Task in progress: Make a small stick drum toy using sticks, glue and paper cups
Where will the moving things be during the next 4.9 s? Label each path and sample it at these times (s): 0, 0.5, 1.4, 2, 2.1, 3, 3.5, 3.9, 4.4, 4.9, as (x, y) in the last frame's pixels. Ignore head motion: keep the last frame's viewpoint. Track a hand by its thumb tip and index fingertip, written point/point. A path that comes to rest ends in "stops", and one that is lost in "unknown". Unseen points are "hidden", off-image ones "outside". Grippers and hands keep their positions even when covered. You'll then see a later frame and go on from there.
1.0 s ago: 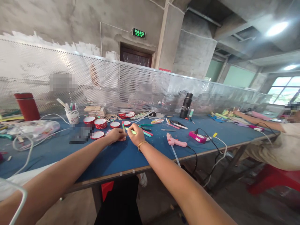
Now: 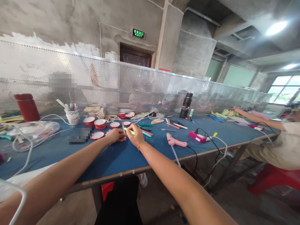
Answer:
light green marker: (130, 131) (131, 130) (132, 130) (131, 130) (131, 130) (141, 123) (139, 133) (137, 131) (137, 131) hidden
right hand: (128, 129)/(129, 132) (128, 129)/(130, 131) (129, 128)/(130, 131) (128, 129)/(129, 131) (129, 129)/(130, 131) (138, 121)/(136, 121) (143, 135)/(143, 138) (141, 137)/(141, 139) (137, 133)/(140, 134) (138, 138)/(140, 137)

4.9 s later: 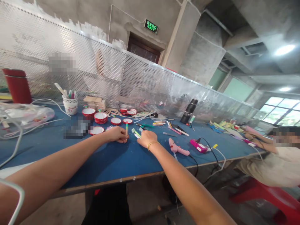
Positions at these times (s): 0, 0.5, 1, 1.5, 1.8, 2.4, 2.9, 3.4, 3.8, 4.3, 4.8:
white marker with green end: (136, 134) (133, 126) (140, 133) (135, 133) stops
right hand: (140, 139)/(141, 138) (137, 125)/(133, 124) (137, 127)/(137, 128) (131, 130)/(132, 133) stops

